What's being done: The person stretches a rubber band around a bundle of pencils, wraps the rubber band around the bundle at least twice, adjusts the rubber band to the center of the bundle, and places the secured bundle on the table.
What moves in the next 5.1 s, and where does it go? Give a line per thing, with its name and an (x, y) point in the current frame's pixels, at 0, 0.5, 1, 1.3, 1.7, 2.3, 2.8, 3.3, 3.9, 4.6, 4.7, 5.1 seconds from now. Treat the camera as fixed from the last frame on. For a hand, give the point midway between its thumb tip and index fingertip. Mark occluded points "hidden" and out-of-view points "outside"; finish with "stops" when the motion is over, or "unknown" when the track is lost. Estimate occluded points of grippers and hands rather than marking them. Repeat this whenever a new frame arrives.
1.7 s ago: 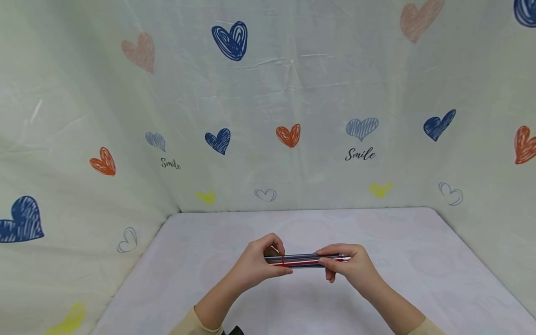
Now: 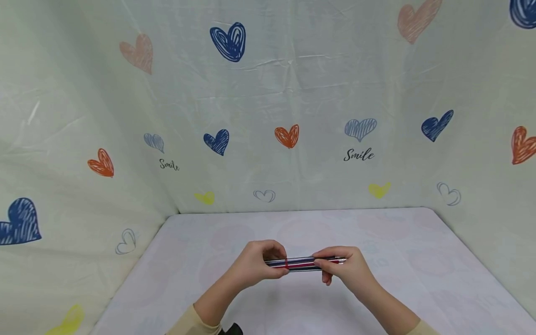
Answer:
bundle of pencils: (304, 263) (304, 265) (305, 265) (305, 267) (305, 267) (305, 266) (305, 264) (305, 257) (303, 255) (305, 252) (306, 254) (309, 260)
red rubber band: (286, 264) (288, 265) (290, 267) (292, 268) (294, 267) (294, 267) (295, 264) (296, 256) (292, 254) (302, 252) (303, 254) (305, 260)
left hand: (286, 270) (287, 270) (287, 271) (291, 273) (294, 273) (289, 272) (290, 268) (278, 242) (278, 244) (286, 258) (286, 260) (287, 265)
right hand: (312, 264) (312, 265) (311, 265) (310, 266) (309, 267) (309, 266) (310, 264) (313, 258) (319, 260) (329, 255) (329, 256) (331, 264)

